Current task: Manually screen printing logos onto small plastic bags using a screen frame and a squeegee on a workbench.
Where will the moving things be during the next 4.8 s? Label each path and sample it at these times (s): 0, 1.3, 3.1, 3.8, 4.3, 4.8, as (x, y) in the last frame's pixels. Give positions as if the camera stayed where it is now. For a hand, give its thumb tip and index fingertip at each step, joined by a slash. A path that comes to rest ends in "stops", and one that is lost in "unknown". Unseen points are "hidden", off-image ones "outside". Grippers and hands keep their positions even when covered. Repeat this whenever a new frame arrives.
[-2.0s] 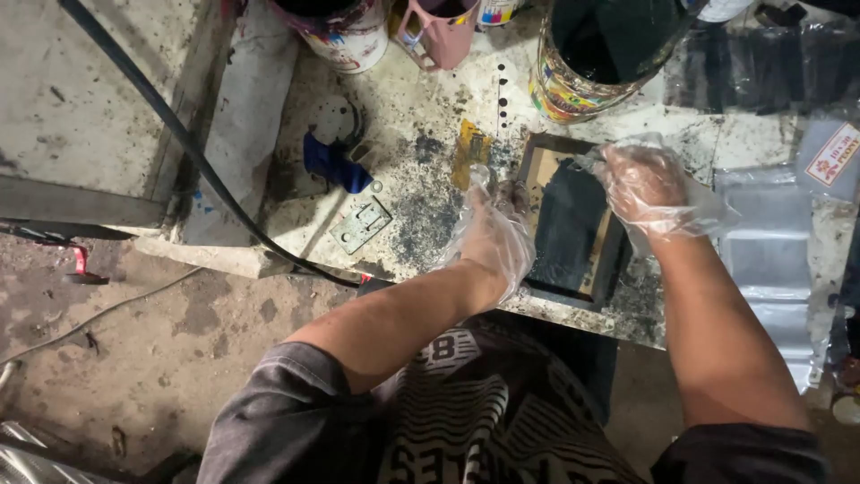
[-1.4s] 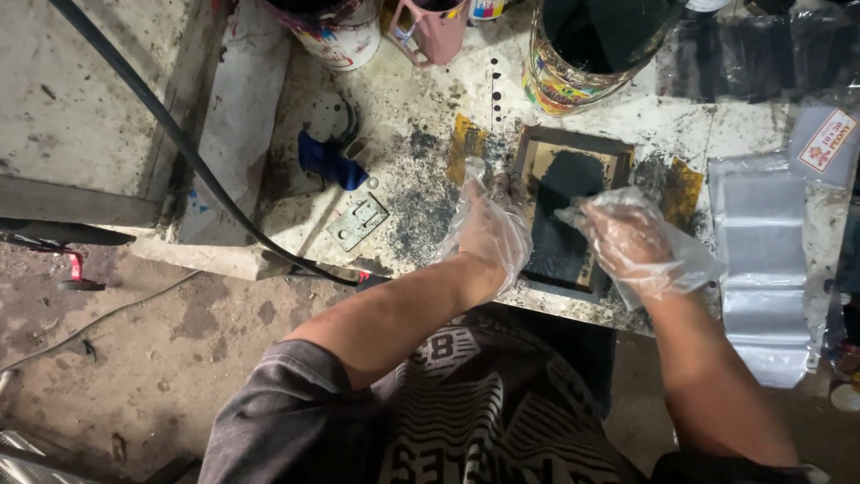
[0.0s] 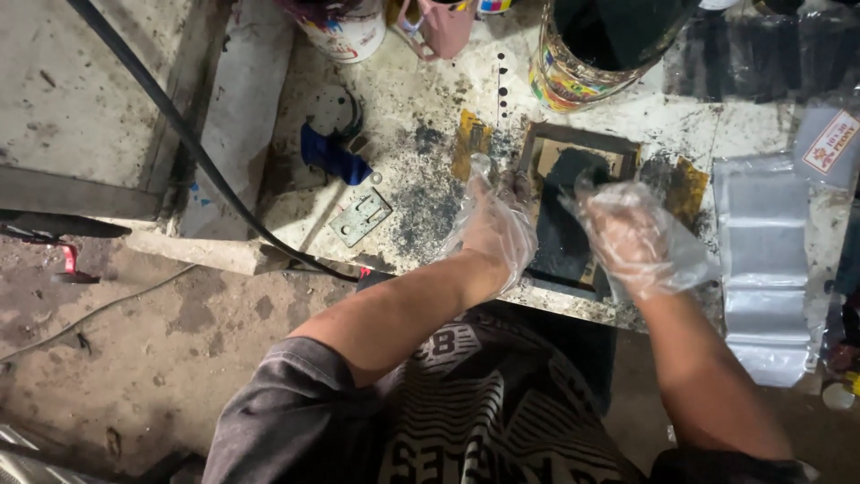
small metal squeegee: (578, 196) (565, 282) stops
left hand: (490, 241)/(514, 222) (489, 185)/(508, 208) (489, 204)/(483, 218) (503, 201)/(495, 218) (489, 206)/(484, 217) (482, 193)/(464, 196)
right hand: (692, 267)/(625, 186) (587, 319)/(575, 287) (707, 346)/(682, 275) (699, 353)/(682, 289) (746, 359)/(705, 290) (705, 320)/(669, 286)

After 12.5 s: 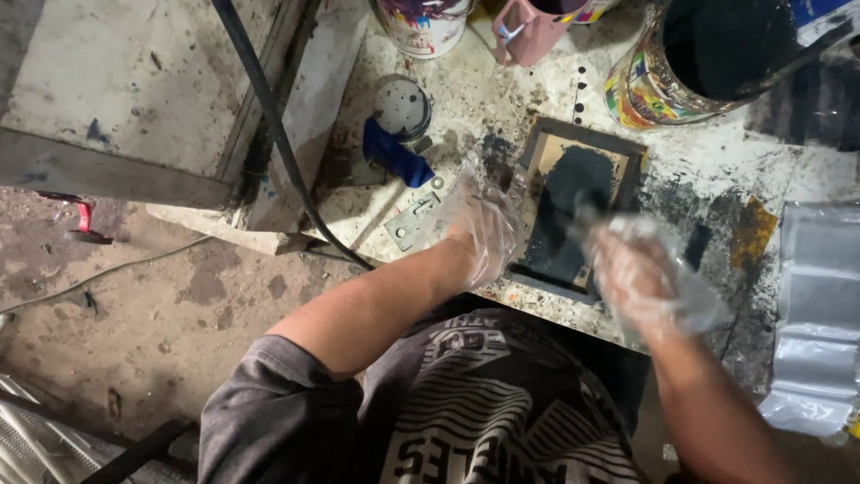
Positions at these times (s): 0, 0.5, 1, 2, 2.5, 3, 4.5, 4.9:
small metal squeegee: (586, 221) (572, 193) (559, 263) (587, 158) (566, 248) (599, 181) (600, 171) (581, 155)
left hand: (462, 204)/(484, 207) (455, 192)/(490, 200) (483, 251)/(502, 217) (478, 211)/(477, 227) (486, 238)/(499, 212) (476, 229)/(490, 215) (473, 229)/(482, 225) (475, 239)/(496, 228)
right hand: (667, 312)/(621, 234) (672, 288)/(612, 208) (661, 304)/(611, 253) (681, 236)/(635, 180) (696, 331)/(617, 246) (671, 266)/(650, 196) (710, 254)/(644, 176) (585, 178)/(590, 164)

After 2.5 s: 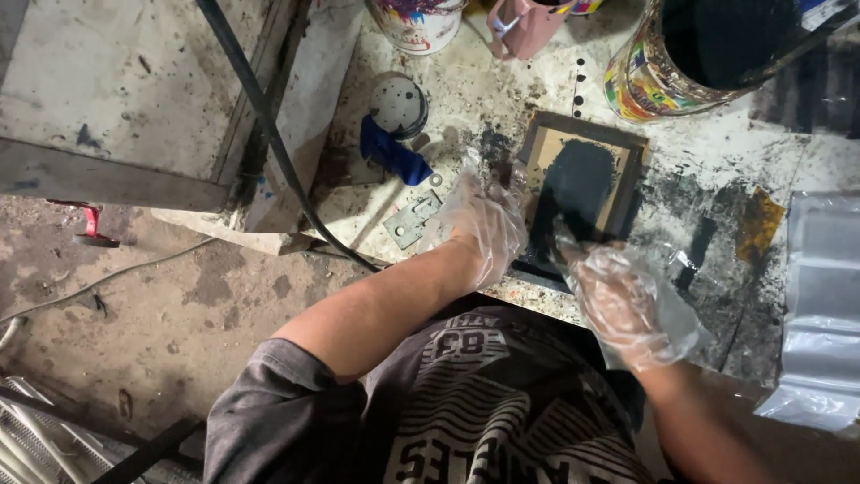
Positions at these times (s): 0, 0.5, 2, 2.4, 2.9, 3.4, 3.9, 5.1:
small metal squeegee: (564, 247) (599, 179) (599, 168) (583, 150) (583, 221) (575, 250) (590, 161) (587, 162)
left hand: (486, 236)/(499, 210) (476, 228)/(490, 213) (472, 228)/(482, 223) (475, 238)/(496, 226) (469, 214)/(473, 225) (481, 229)/(474, 222) (466, 173)/(490, 194) (480, 223)/(477, 234)
right hand: (698, 331)/(617, 245) (673, 264)/(650, 193) (713, 251)/(644, 173) (587, 174)/(593, 159) (734, 294)/(636, 219) (720, 312)/(623, 234) (714, 252)/(646, 165) (657, 226)/(633, 175)

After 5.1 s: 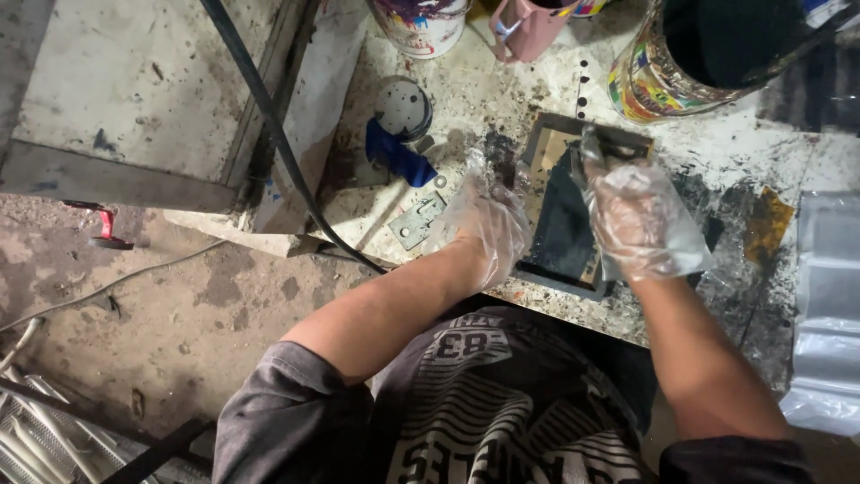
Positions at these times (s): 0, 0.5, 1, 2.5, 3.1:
small metal squeegee: (589, 161) (566, 249) (556, 278) (553, 270) (553, 270)
left hand: (482, 223)/(479, 234) (468, 178)/(487, 200) (480, 205)/(476, 222) (504, 181)/(496, 200) (497, 186)/(502, 202)
right hand: (659, 225)/(634, 174) (604, 263)/(571, 224) (584, 298)/(554, 279) (749, 329)/(757, 307) (779, 309)/(774, 279)

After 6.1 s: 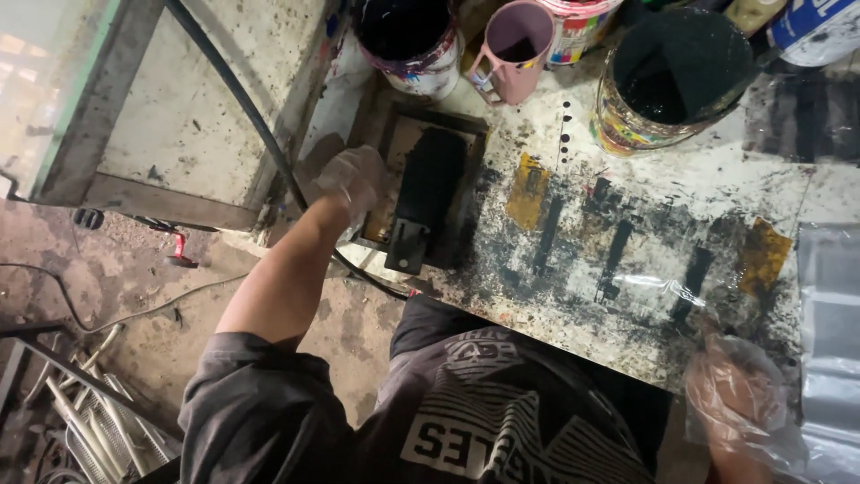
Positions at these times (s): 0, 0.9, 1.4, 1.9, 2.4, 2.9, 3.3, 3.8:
clear plastic bag strip: (621, 258) (621, 258) (621, 258) (614, 259) (608, 272) (635, 281) (648, 282) (668, 276)
left hand: (366, 176)/(367, 176) (403, 177)/(377, 193) (431, 159)/(420, 140) (422, 150)/(478, 155) (460, 192)/(490, 181) (527, 206)/(527, 189) (514, 160)/(538, 174) (531, 156)/(542, 164)
right hand: (748, 375)/(729, 339) (745, 358)/(714, 336) (755, 316)/(754, 294) (798, 294)/(790, 298) outside/(818, 282) outside outside outside

